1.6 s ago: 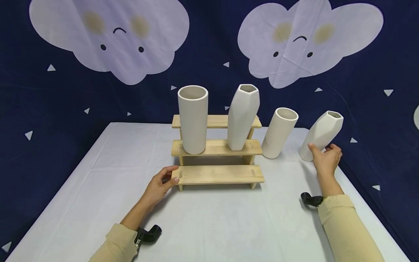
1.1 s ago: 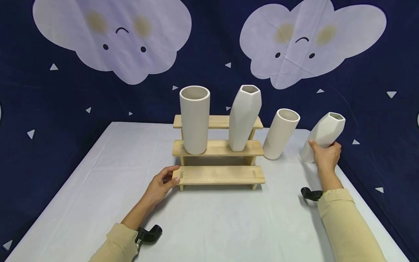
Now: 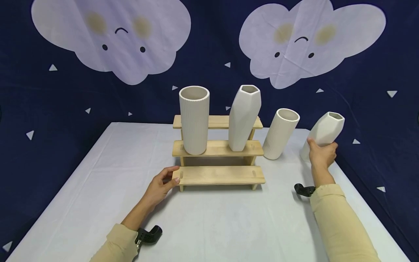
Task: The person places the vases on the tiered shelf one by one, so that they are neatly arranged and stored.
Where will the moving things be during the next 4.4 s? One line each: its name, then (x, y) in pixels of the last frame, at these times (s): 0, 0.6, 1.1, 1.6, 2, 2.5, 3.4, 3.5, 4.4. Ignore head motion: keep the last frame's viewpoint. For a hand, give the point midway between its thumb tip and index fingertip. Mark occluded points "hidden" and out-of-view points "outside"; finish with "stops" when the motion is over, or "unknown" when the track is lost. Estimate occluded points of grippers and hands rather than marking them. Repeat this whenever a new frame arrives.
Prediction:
white faceted vase: (323, 135) (324, 137) (325, 138) (322, 141) (320, 144) (316, 150) (294, 155) (290, 154) (251, 153)
right hand: (322, 140) (322, 142) (322, 144) (318, 148) (317, 151) (311, 157) (289, 164) (285, 164) (248, 162)

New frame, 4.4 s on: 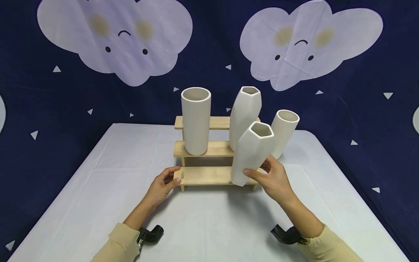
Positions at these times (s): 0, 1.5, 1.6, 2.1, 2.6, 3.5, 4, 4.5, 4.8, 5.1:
white faceted vase: (252, 153) (209, 152) (208, 152) (200, 153) (197, 153) (195, 152) stops
right hand: (248, 162) (207, 159) (206, 159) (201, 160) (198, 159) (197, 159) (197, 160) (199, 161) (199, 161) (205, 162)

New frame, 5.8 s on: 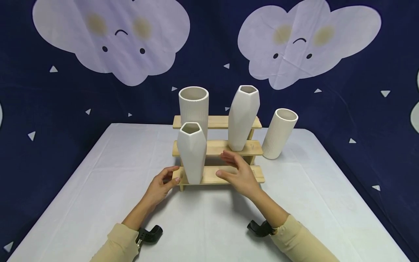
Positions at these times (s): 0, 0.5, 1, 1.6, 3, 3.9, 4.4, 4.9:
right hand: (221, 162) (231, 163) (243, 161) (259, 156) (285, 144) (282, 136) (281, 134) (279, 135)

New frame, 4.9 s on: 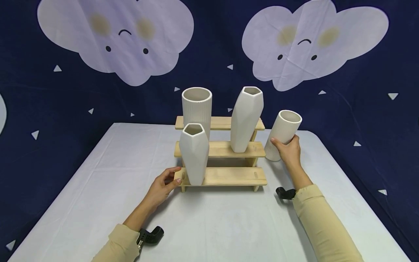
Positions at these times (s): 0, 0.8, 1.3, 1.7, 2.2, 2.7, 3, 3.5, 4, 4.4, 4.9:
white cylindrical vase: (283, 135) (284, 136) (288, 140) (293, 142) (296, 145) (298, 148) (297, 150) (287, 152) (276, 154) (267, 155) (259, 154)
right hand: (282, 137) (283, 138) (287, 142) (291, 145) (293, 149) (293, 153) (292, 154) (282, 156) (272, 158) (264, 158) (255, 158)

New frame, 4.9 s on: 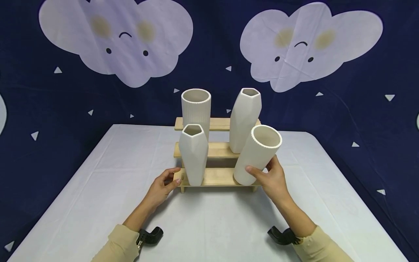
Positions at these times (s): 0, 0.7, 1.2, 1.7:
white cylindrical vase: (257, 154) (249, 153) (246, 153) (245, 153)
right hand: (254, 158) (247, 158) stops

